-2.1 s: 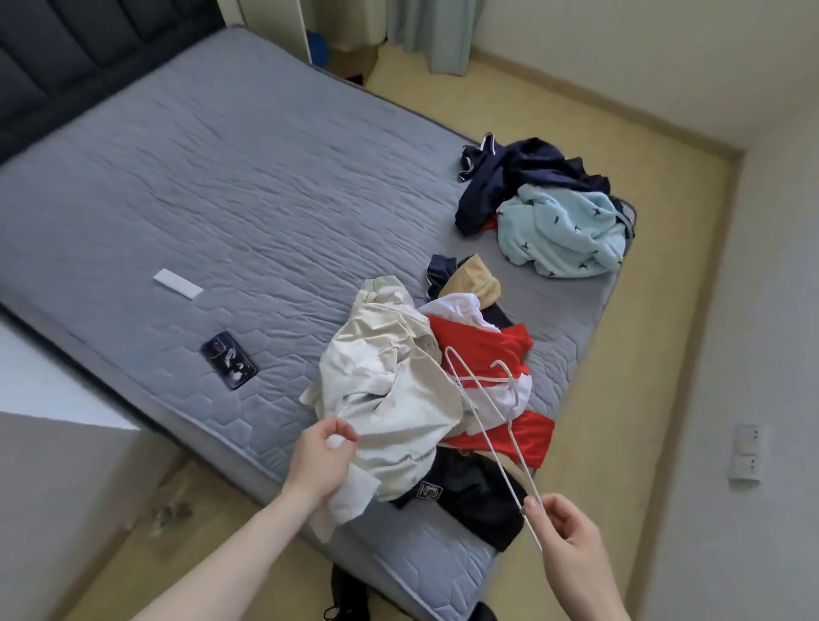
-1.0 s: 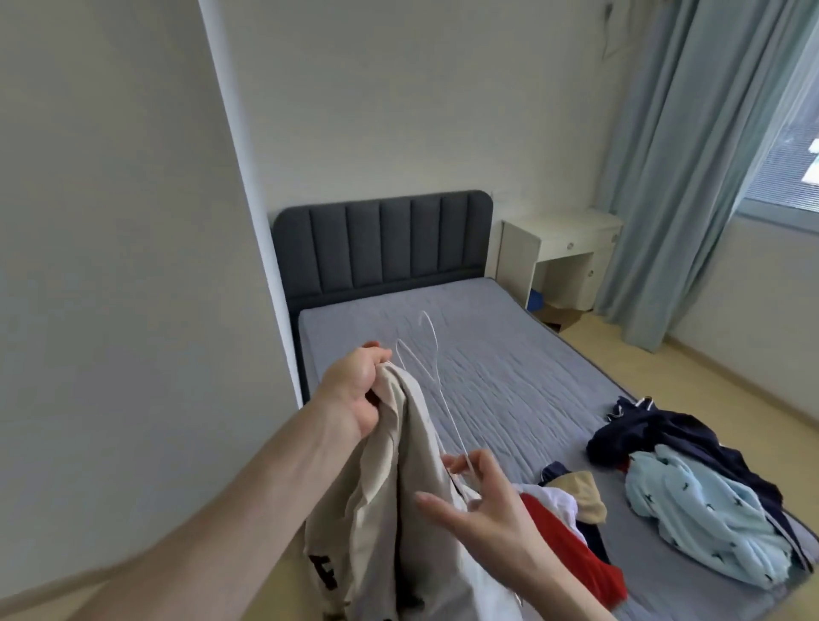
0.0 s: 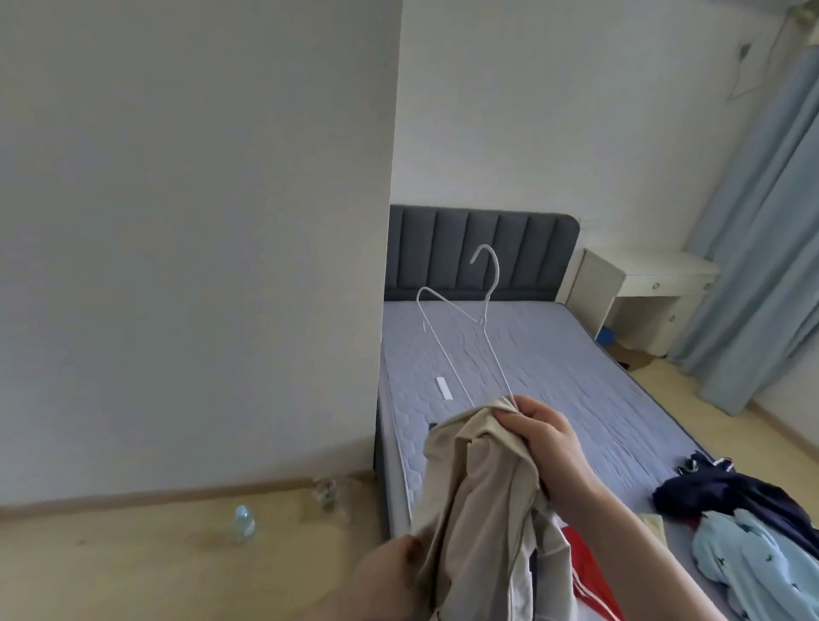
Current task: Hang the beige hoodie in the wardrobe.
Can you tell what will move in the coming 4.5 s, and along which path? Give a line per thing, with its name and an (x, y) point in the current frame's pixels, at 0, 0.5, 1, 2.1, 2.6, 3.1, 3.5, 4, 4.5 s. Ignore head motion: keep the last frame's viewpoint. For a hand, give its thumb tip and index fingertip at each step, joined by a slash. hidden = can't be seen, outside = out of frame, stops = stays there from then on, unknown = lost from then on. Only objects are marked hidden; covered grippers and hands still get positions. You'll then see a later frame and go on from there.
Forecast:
beige hoodie with RUN lettering: (486, 519) (466, 550) (425, 516) (361, 545) (408, 538) (424, 517) (325, 513) (301, 506) (310, 486)
white wire hanger: (480, 359) (587, 425) (541, 427) hidden (528, 316) (513, 418) (509, 426) (468, 431) (392, 444)
left hand: (436, 564)/(435, 553) (347, 446)/(334, 465) (378, 344)/(387, 362) (413, 363)/(365, 386) (311, 465)/(276, 465) (365, 382)/(371, 381) (329, 357)/(329, 358) (287, 340)/(280, 343) (324, 318)/(305, 321)
right hand: (493, 416)/(492, 429) (589, 477)/(607, 494) (573, 491)/(571, 504) (400, 495)/(410, 476) (494, 409)/(512, 416) (521, 463)/(546, 473) (582, 456)/(567, 493) (549, 456)/(535, 487) (446, 461)/(434, 483)

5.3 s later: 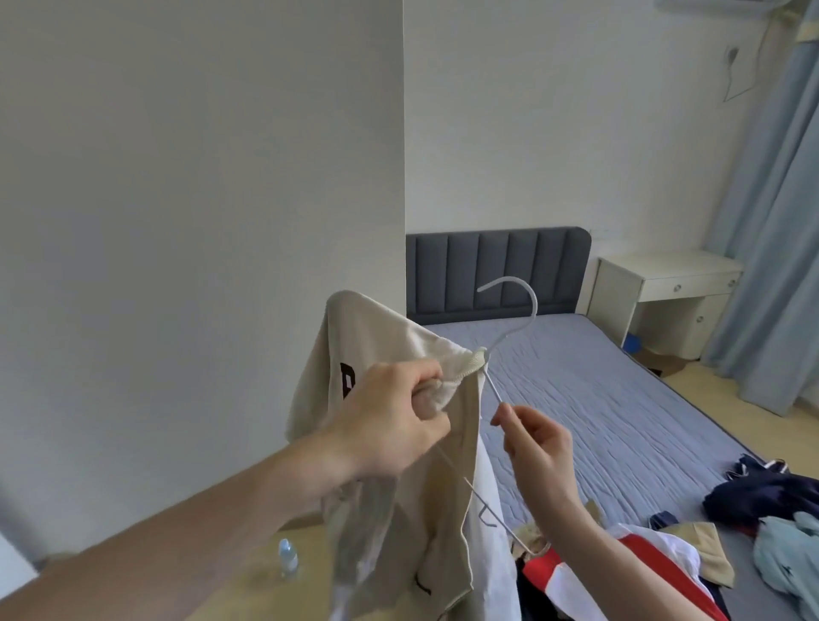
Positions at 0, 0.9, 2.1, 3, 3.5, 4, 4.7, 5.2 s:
beige hoodie with RUN lettering: (409, 493) (416, 474) (447, 446) (450, 423) (455, 397) (373, 462) outside outside
white wire hanger: (467, 403) (498, 388) (410, 338) (462, 323) (443, 315) (348, 393) outside outside
left hand: (445, 412)/(422, 407) (450, 322)/(425, 333) (359, 315)/(327, 335) (412, 290)/(386, 314) (396, 304)/(353, 328) (283, 425)/(266, 416) outside outside
right hand: (502, 404)/(490, 429) (557, 475)/(559, 481) (564, 277)/(556, 292) (545, 338)/(549, 329) (513, 328)/(539, 346) (426, 391)/(451, 405) (37, 483)/(63, 501) outside

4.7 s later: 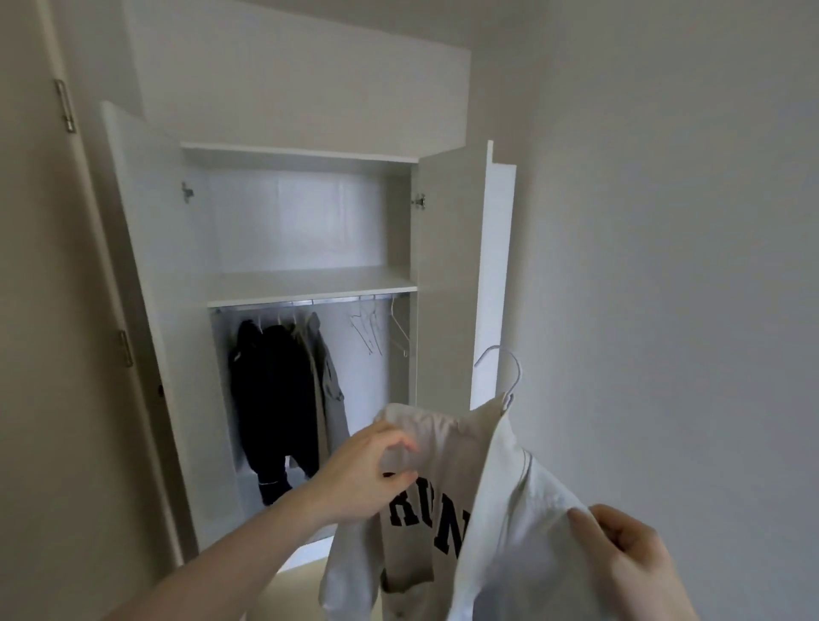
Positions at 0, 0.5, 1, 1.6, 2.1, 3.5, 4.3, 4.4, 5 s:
beige hoodie with RUN lettering: (461, 525) (401, 428) (408, 372) (374, 353) (356, 352) (337, 358) (330, 370) (332, 371) (348, 452)
white wire hanger: (493, 455) (417, 380) (409, 339) (377, 323) (357, 319) hidden hidden hidden hidden
left hand: (417, 472)/(419, 452) (365, 394)/(367, 382) (355, 349)/(355, 340) (312, 298)/(311, 290) (301, 296)/(295, 286) stops
right hand: (568, 512)/(572, 541) (457, 409)/(461, 430) (437, 361)/(438, 372) (397, 341)/(399, 350) (374, 333)/(375, 339) (336, 319)/(336, 325) (333, 343)/(334, 346) (334, 345)/(335, 346) (354, 337)/(361, 329)

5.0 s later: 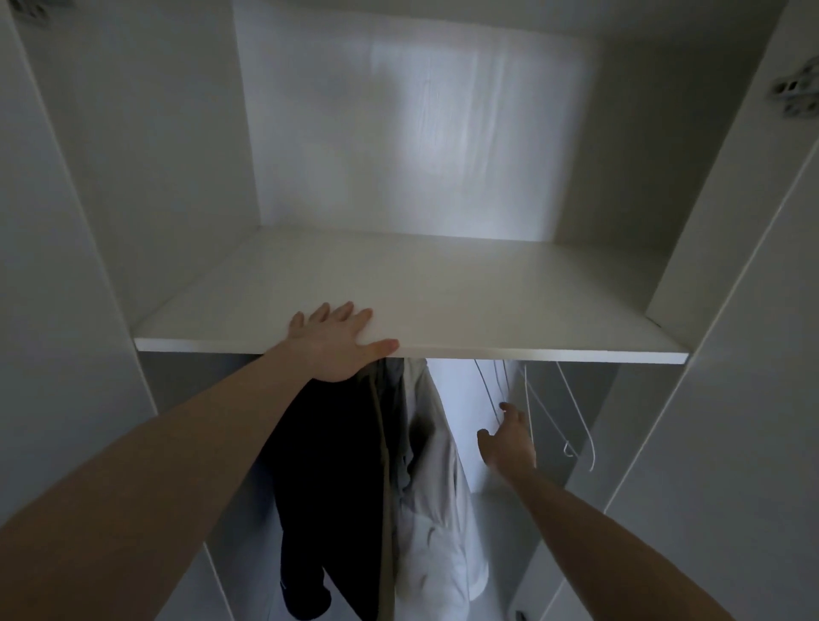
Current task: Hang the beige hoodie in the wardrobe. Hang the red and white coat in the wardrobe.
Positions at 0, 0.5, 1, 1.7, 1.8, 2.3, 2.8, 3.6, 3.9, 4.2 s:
silver wire hanger with notches: (493, 391) (496, 393) (491, 393) (482, 389) (479, 389) (466, 414) (490, 460) hidden hidden hidden
left hand: (392, 341)/(367, 306) (393, 342)/(367, 305) (394, 343)/(369, 306) (395, 340)/(367, 305) (396, 341)/(367, 306) (395, 340)/(368, 305) (388, 368)/(368, 322) outside unknown
right hand: (484, 431)/(502, 406) (501, 423)/(516, 403) (489, 427)/(491, 414) (489, 409)/(478, 404) (488, 407)/(476, 402) (498, 480)/(490, 478) (562, 589)/(535, 579) unknown

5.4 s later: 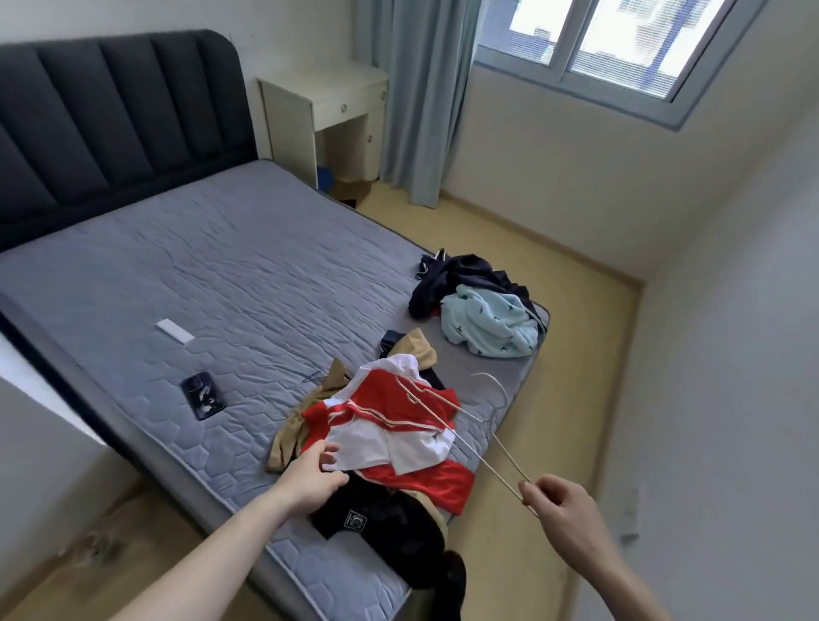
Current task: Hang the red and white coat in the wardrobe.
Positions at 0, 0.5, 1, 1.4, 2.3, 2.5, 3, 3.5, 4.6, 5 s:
silver wire hanger with notches: (471, 429) (429, 346) (397, 375) (398, 389) (399, 351) (318, 322) (190, 327) (251, 381) (383, 447) (346, 496)
red and white coat: (390, 425) (390, 425) (382, 430) (383, 427) (358, 472) (309, 523) (205, 585) (335, 536) (361, 592) (342, 611)
left hand: (344, 482)/(338, 458) (341, 443)/(334, 439) (341, 445)/(301, 451) (335, 449)/(328, 458) (319, 421)/(314, 428) (266, 445)/(253, 453) outside outside (335, 573)/(335, 604) outside
right hand: (522, 487)/(535, 517) (461, 371)/(484, 367) (421, 394)/(438, 391) (423, 410)/(441, 407) (408, 413)/(410, 392) (331, 419)/(328, 355) (239, 398)/(280, 436) (294, 436)/(353, 443) (354, 507)/(382, 488) (292, 514)/(343, 512)

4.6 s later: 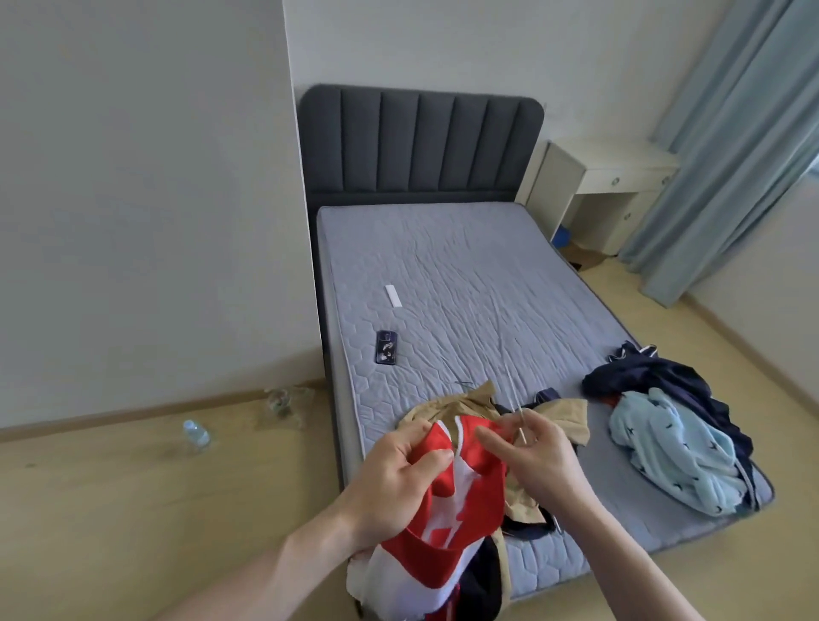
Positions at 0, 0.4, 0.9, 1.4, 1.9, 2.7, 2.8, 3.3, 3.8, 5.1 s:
silver wire hanger with notches: (518, 410) (474, 423) (438, 374) (461, 317) (500, 307) (456, 277) (460, 277) (499, 356) (464, 359) (471, 288)
red and white coat: (435, 519) (415, 515) (426, 545) (446, 512) (442, 478) (419, 482) (417, 476) (353, 436) (330, 395) (375, 393)
left hand: (449, 447)/(438, 468) (413, 446)/(408, 470) (441, 494)/(420, 526) (466, 437)/(451, 427) (448, 417)/(445, 425) (454, 398)/(443, 392) (435, 375)/(440, 391) (352, 312)/(351, 331) (337, 278)/(336, 302) (410, 233)/(427, 243)
right hand: (477, 432)/(500, 440) (438, 404)/(464, 435) (439, 425)/(447, 423) (455, 386)/(479, 392) (477, 362)/(499, 382) (445, 350)/(478, 369) (450, 339)/(484, 368) (554, 383)/(525, 386) (517, 377)/(499, 406) (561, 402)/(535, 400)

